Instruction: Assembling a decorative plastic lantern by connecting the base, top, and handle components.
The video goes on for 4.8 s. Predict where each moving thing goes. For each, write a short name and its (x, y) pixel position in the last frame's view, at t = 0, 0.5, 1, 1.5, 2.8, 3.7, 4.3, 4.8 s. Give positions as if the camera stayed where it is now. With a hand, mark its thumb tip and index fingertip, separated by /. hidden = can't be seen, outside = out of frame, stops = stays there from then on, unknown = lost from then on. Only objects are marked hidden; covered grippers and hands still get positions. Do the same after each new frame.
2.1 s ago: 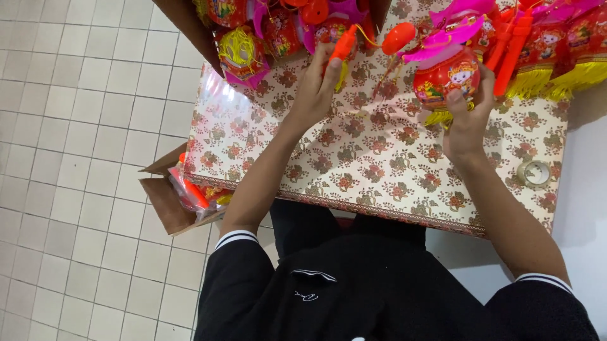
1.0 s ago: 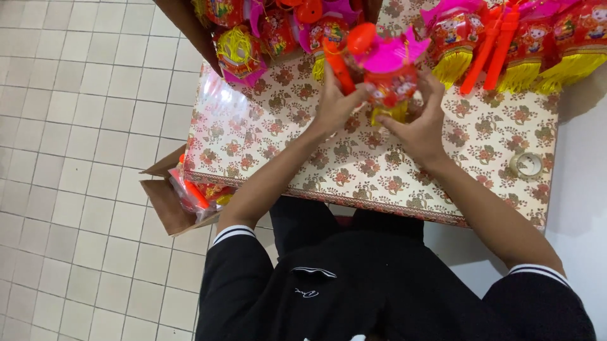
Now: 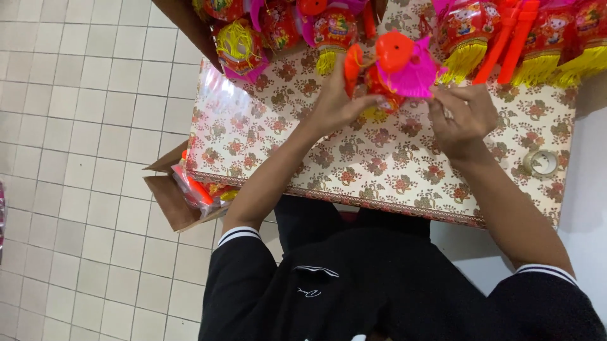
red lantern with pink roof and yellow tassel: (396, 80) (391, 67) (385, 57) (402, 82) (387, 55) (397, 75) (394, 100) (388, 87)
orange lantern handle stick: (352, 70) (335, 62) (331, 61) (373, 93) (335, 69) (338, 62) (346, 56) (336, 50)
left hand: (387, 99)/(366, 55) (375, 85)/(352, 45) (376, 82)/(346, 42) (400, 110)/(376, 82) (381, 87)/(348, 50) (372, 89)/(351, 47) (364, 84)/(363, 55) (356, 73)/(351, 40)
right hand: (434, 88)/(437, 89) (400, 115)/(395, 111) (406, 103)/(413, 100) (414, 106)/(417, 111) (387, 124)/(389, 129) (406, 107)/(418, 125) (422, 108)/(421, 124) (433, 110)/(436, 96)

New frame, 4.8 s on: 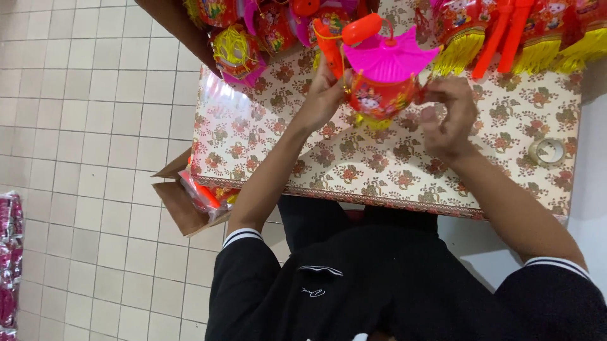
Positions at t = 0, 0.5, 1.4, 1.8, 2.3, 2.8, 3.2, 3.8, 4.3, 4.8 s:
red lantern with pink roof and yellow tassel: (383, 83) (421, 78) (425, 61) (451, 47) (594, 12) outside outside (531, 26) (520, 33) (514, 41)
orange lantern handle stick: (329, 49) (352, 65) (338, 48) (387, 56) (511, 23) (492, 29) (492, 38) (474, 52) (463, 60) (461, 59)
left hand: (350, 71)/(344, 38) (356, 62)/(369, 54) (333, 55)/(345, 39) (389, 61)/(394, 46) (514, 22)/outside (498, 22)/outside (495, 21)/(496, 2) (486, 25)/(489, 7) (486, 25)/(488, 19) (475, 29)/(474, 23)
right hand: (429, 103)/(432, 89) (417, 105)/(437, 63) (424, 79)/(455, 42) (444, 67)/(493, 38) (558, 21)/outside (536, 20)/outside (519, 24)/outside (503, 31)/(536, 4) (495, 36)/(521, 11) (490, 32)/(506, 19)

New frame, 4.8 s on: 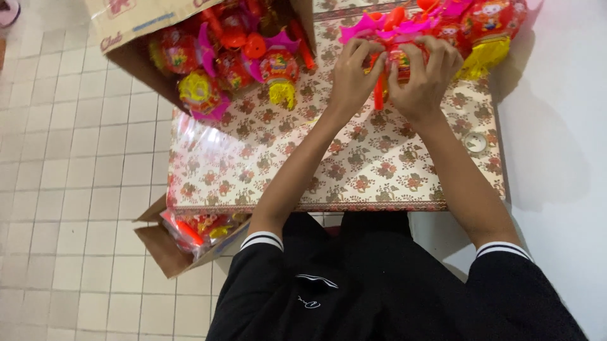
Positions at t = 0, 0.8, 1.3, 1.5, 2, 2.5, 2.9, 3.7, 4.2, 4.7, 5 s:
red lantern with pink roof and yellow tassel: (279, 66) (330, 40) (337, 58) (338, 69) (358, 65) (323, 100) (320, 100) (292, 84) (285, 86) stops
orange lantern handle stick: (303, 47) (303, 47) (278, 69) (269, 77) (248, 96) (263, 114) (265, 135) (288, 145) (299, 133) (312, 136) (310, 137)
left hand: (385, 56)/(384, 51) (313, 65)/(300, 35) (304, 69)/(284, 29) (327, 89)/(301, 40) (290, 85)/(293, 68) (311, 129)/(303, 111) (308, 137)/(303, 137) (325, 135)/(320, 125) (331, 135)/(303, 139) (331, 139)/(327, 126) (332, 140)/(329, 128)
right hand: (395, 57)/(404, 46) (321, 64)/(323, 31) (339, 76)/(344, 38) (354, 81)/(357, 43) (386, 74)/(386, 41) (328, 121)/(316, 101) (324, 121)/(324, 97) (339, 108)/(333, 93) (338, 131)/(334, 123) (338, 135)/(338, 131) (343, 142)/(346, 131)

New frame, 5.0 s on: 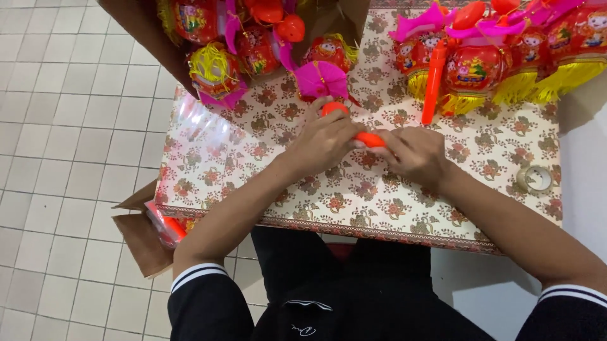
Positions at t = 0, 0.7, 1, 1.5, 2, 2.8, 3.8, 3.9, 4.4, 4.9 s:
left hand: (367, 146)/(364, 130) (362, 139)/(359, 127) (364, 142)/(363, 129) (365, 143)/(364, 131) (364, 144)/(364, 131) (366, 143)/(364, 133) (364, 140)/(357, 139) (366, 140)/(355, 142) (368, 140)/(361, 135) (364, 136)/(356, 134)
right hand: (376, 149)/(381, 136) (374, 142)/(376, 128) (374, 147)/(376, 129) (374, 146)/(379, 132) (371, 143)/(373, 130) (370, 145)/(372, 132) (368, 150)/(372, 136) (365, 151)/(371, 138) (363, 148)/(370, 131) (366, 144)/(372, 128)

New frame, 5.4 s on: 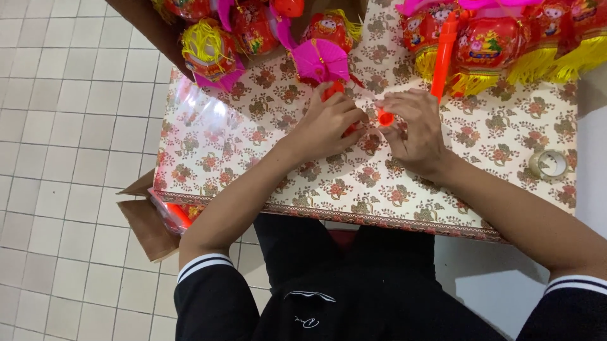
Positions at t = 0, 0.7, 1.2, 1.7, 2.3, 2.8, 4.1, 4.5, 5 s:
left hand: (363, 132)/(361, 124) (371, 126)/(382, 107) (369, 126)/(373, 112) (371, 133)/(359, 126) (374, 135)/(360, 127) stops
right hand: (381, 127)/(382, 110) (386, 140)/(397, 122) (394, 128)/(402, 114) (399, 120)/(393, 121) (390, 127)/(385, 129) (387, 127)/(380, 133) (382, 131)/(378, 136) (381, 129)/(381, 129) (385, 129)/(386, 126)

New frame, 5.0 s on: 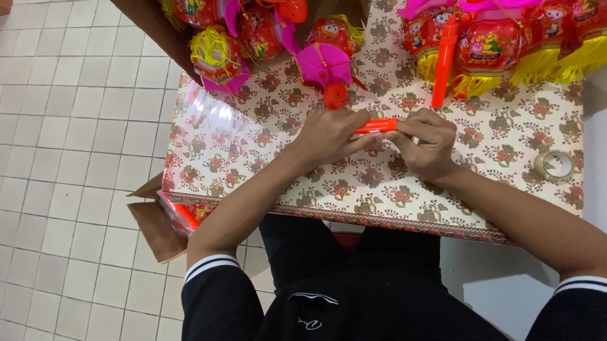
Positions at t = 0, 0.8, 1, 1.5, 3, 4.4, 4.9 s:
left hand: (378, 137)/(363, 129) (375, 137)/(360, 127) (375, 137)/(359, 128) (374, 136)/(359, 127) (375, 129)/(379, 107) (368, 123)/(374, 119) (374, 126)/(380, 107)
right hand: (387, 130)/(388, 127) (392, 127)/(391, 126) (392, 125)/(389, 128) (391, 125)/(391, 125) (393, 127)/(400, 124) (377, 129)/(380, 125) (384, 126)/(385, 107)

